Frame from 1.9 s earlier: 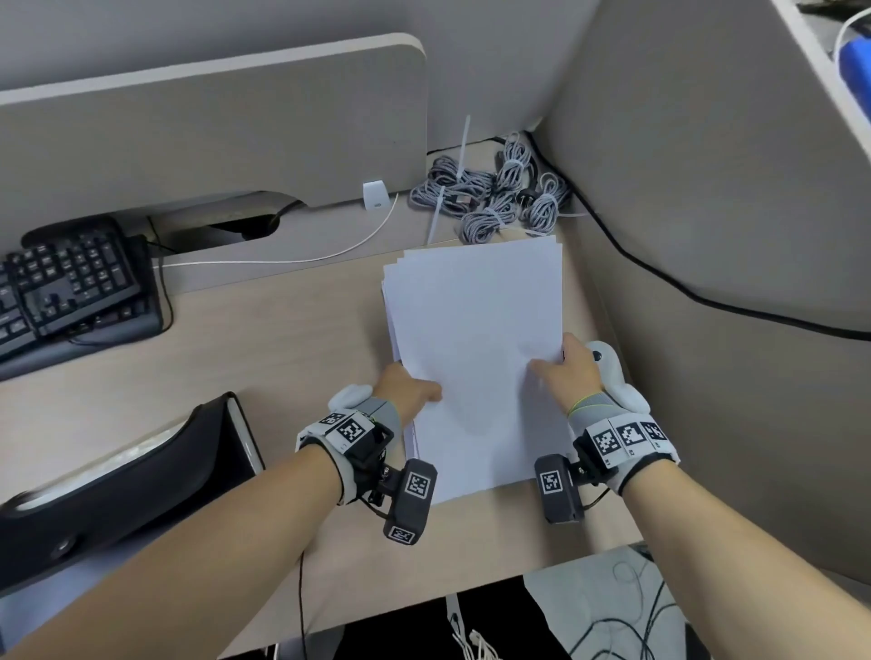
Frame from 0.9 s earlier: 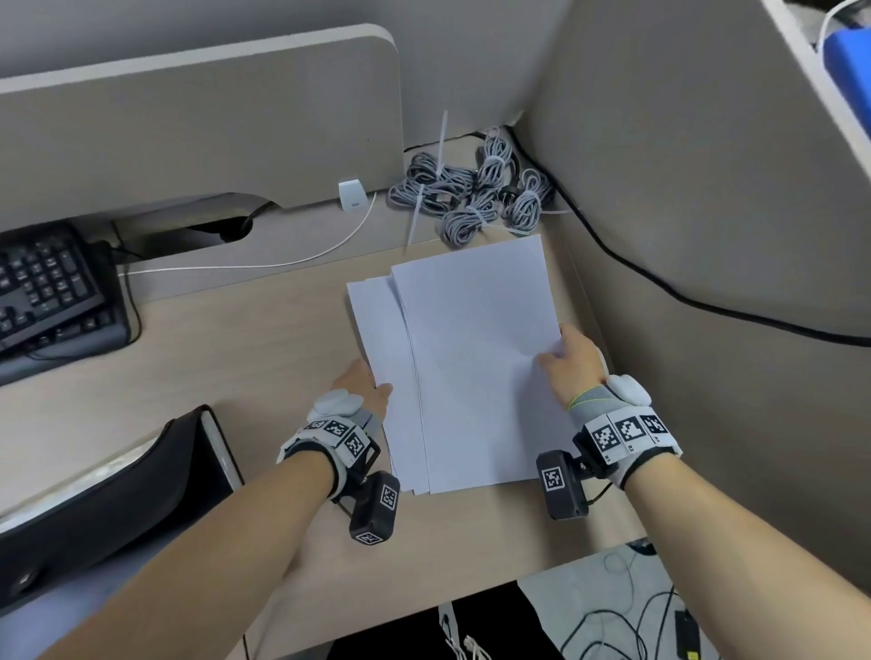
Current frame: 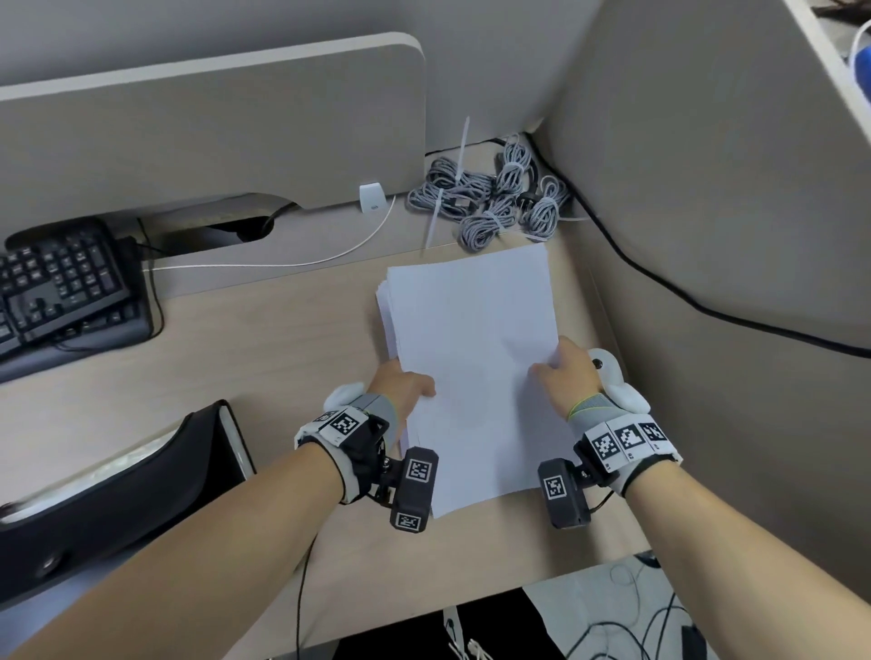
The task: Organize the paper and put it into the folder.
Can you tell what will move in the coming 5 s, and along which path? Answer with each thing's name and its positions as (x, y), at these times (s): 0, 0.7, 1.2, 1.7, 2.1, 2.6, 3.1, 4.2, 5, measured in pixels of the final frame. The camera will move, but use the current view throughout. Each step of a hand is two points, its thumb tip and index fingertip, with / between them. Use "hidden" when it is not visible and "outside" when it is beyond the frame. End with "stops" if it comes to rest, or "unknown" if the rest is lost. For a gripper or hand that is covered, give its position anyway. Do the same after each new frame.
first sheaf of white paper: (476, 374) (493, 376) (486, 377) (485, 382) (492, 384) (499, 388) (517, 386) (485, 385) (462, 321)
left hand: (433, 392)/(428, 372) (429, 381)/(387, 377) (412, 381)/(396, 383) (421, 383)/(412, 381) (437, 371)/(423, 368) (454, 385)/(453, 374) (429, 384)/(445, 382) (453, 382)/(445, 370) (388, 340)/(387, 323)
right hand: (538, 366)/(541, 360) (561, 369)/(568, 365) (554, 369)/(562, 364) (553, 375)/(561, 369) (553, 376)/(560, 371) (553, 379)/(559, 374) (581, 383)/(582, 368) (543, 375)/(550, 362) (536, 336)/(535, 318)

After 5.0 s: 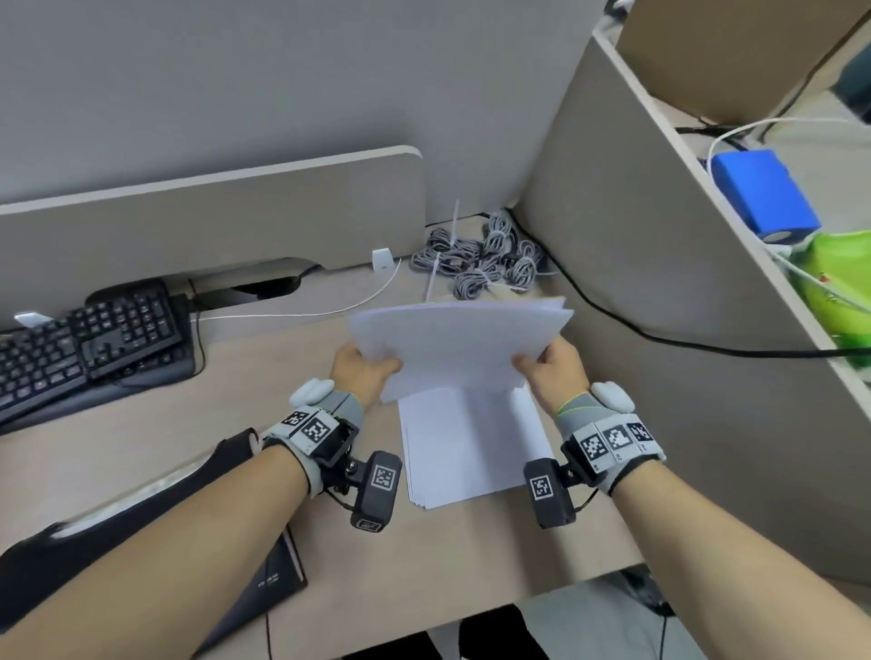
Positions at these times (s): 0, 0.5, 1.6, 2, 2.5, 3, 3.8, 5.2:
first sheaf of white paper: (456, 348) (444, 342) (54, 453) (49, 450) outside outside outside outside
black expanding folder: (147, 544) (147, 544) (147, 544) (147, 544) (133, 565) (100, 522) (93, 541) (118, 527)
left hand: (398, 364)/(397, 350) (389, 386)/(392, 373) (11, 558)/(18, 497) (92, 546)/(100, 511) (47, 539)/(37, 510) outside outside (65, 536)/(57, 529)
right hand: (515, 360)/(514, 345) (491, 370)/(488, 361) (150, 428)/(142, 419) (129, 413)/(131, 399) (67, 367)/(49, 354) (1, 326)/outside (30, 323)/outside (49, 302)/(22, 285)

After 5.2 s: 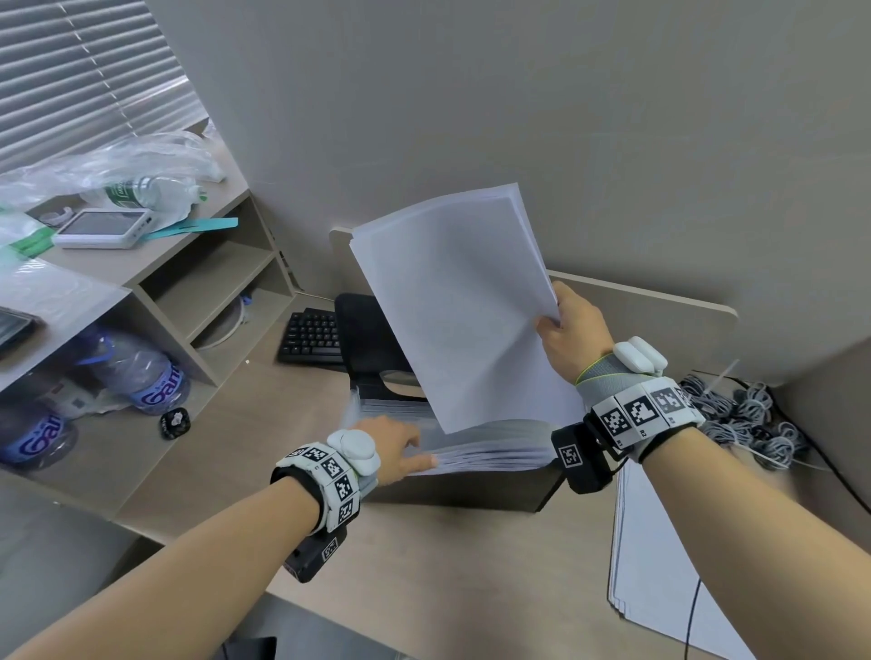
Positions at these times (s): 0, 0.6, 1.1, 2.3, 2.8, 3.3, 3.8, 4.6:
first sheaf of white paper: (463, 313) (462, 318) (453, 332) (461, 402) (464, 407) (461, 412) (444, 412) (439, 408)
black expanding folder: (456, 469) (462, 472) (468, 477) (461, 479) (462, 486) (460, 487) (453, 478) (440, 454)
left hand: (434, 456)/(410, 449) (431, 474)/(401, 458) (428, 464)/(408, 464) (412, 439)/(401, 443) (420, 435)/(394, 457) (424, 433)/(400, 452) (433, 447)/(408, 457) (408, 455)/(404, 443)
right hand: (547, 323)/(535, 308) (549, 328)/(535, 309) (546, 336)/(537, 325) (542, 371)/(519, 365) (538, 381)/(520, 376) (519, 383)/(519, 386) (495, 387)/(502, 376) (478, 363)/(498, 350)

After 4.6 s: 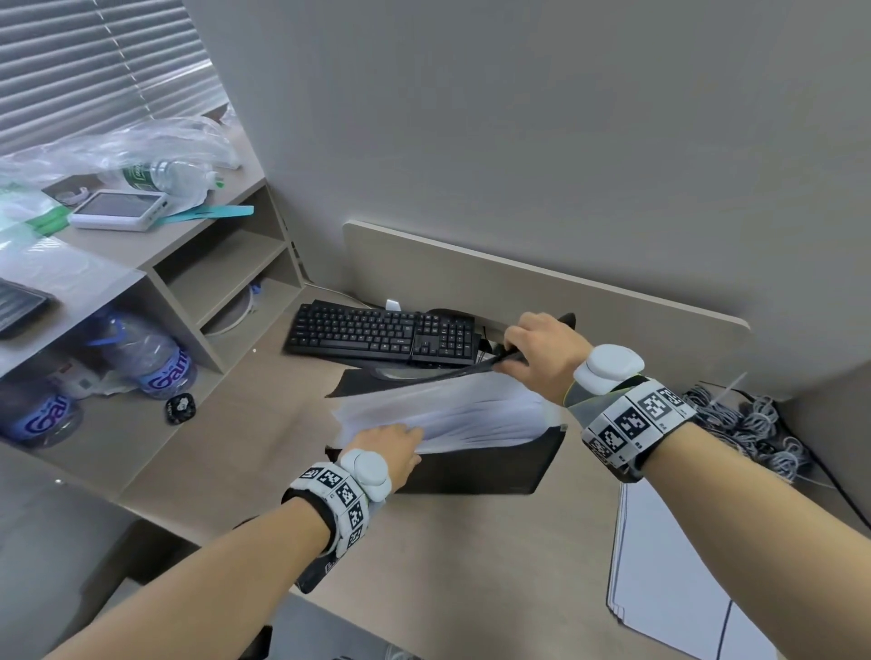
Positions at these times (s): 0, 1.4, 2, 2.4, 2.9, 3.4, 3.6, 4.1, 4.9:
second sheaf of white paper: (676, 574) (676, 574) (676, 574) (676, 574) (676, 574) (676, 574) (676, 574) (753, 526) (741, 523)
black expanding folder: (449, 452) (460, 435) (454, 434) (431, 454) (418, 498) (406, 499) stops
left hand: (416, 452)/(413, 439) (454, 449)/(426, 439) (429, 429)/(428, 414) (408, 420)/(410, 407) (434, 463)/(431, 441) (610, 526)/(598, 522) (623, 531)/(614, 533) (626, 532)/(604, 533) (596, 512)/(590, 521)
right hand: (493, 362)/(512, 350) (497, 341)/(523, 346) (501, 346)/(520, 352) (495, 362)/(494, 366) (499, 422)/(493, 420) (706, 521)/(702, 518) (732, 552)/(725, 540) (715, 571)/(707, 565) (716, 577)/(728, 588)

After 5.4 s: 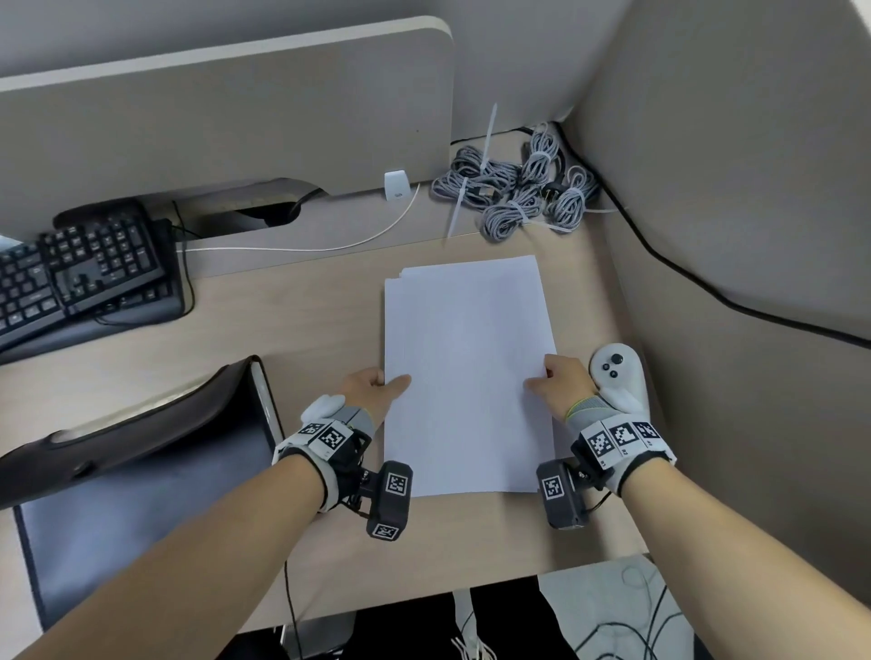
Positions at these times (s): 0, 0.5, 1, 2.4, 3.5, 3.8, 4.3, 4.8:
second sheaf of white paper: (470, 377) (461, 380) (460, 379) (461, 381) (488, 398) stops
left hand: (403, 376)/(380, 393) (393, 376)/(387, 384) (377, 369)/(374, 372) (402, 374)/(380, 388) (441, 406)/(452, 390) (410, 377)/(394, 378) (425, 371)/(428, 374) (428, 409)/(438, 384)
right hand: (535, 384)/(551, 380) (543, 387)/(552, 383) (531, 388)/(540, 387) (525, 389)/(538, 388) (539, 379)/(544, 372) (563, 383)/(565, 374) (559, 383)/(563, 374) (544, 375)/(552, 368)

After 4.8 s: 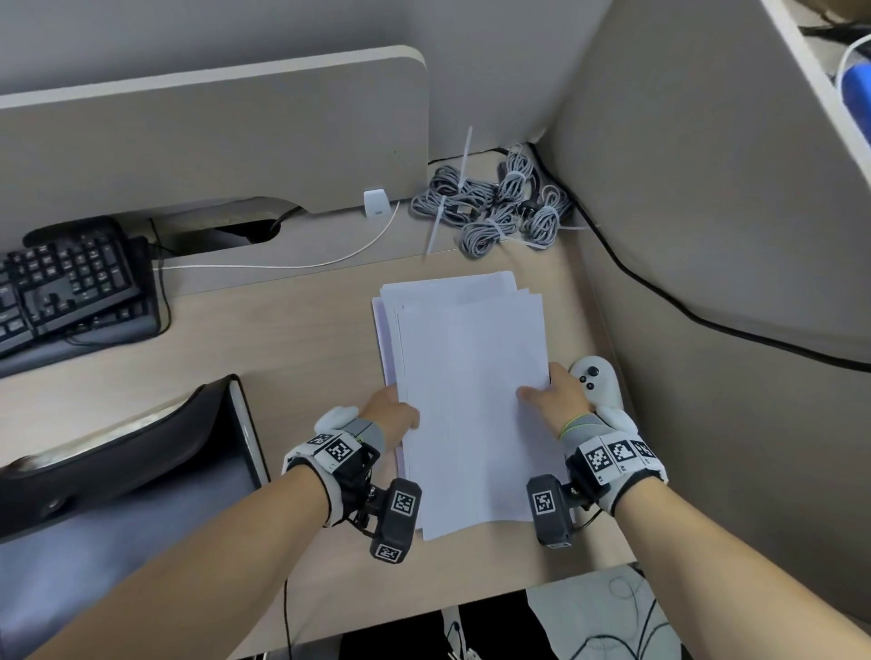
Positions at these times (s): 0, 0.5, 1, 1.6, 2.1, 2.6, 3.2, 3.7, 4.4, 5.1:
second sheaf of white paper: (471, 408) (478, 404) (464, 399) (465, 400) (464, 403) (464, 403) (461, 399) (461, 409) (456, 408) (451, 370)
left hand: (409, 424)/(419, 399) (408, 395)/(389, 399) (373, 385)/(363, 393) (391, 375)/(384, 390) (414, 388)/(405, 394) (443, 409)/(414, 402) (399, 419)/(379, 393) (384, 398)/(379, 390) (374, 386)/(365, 396) (382, 397)/(387, 383)
right hand: (523, 388)/(530, 382) (538, 394)/(539, 386) (529, 384)/(530, 379) (524, 388)/(525, 381) (522, 392)/(521, 383) (517, 388)/(520, 380) (513, 391)/(519, 378) (530, 398)/(537, 393) (529, 397)/(533, 393) (502, 369)/(520, 349)

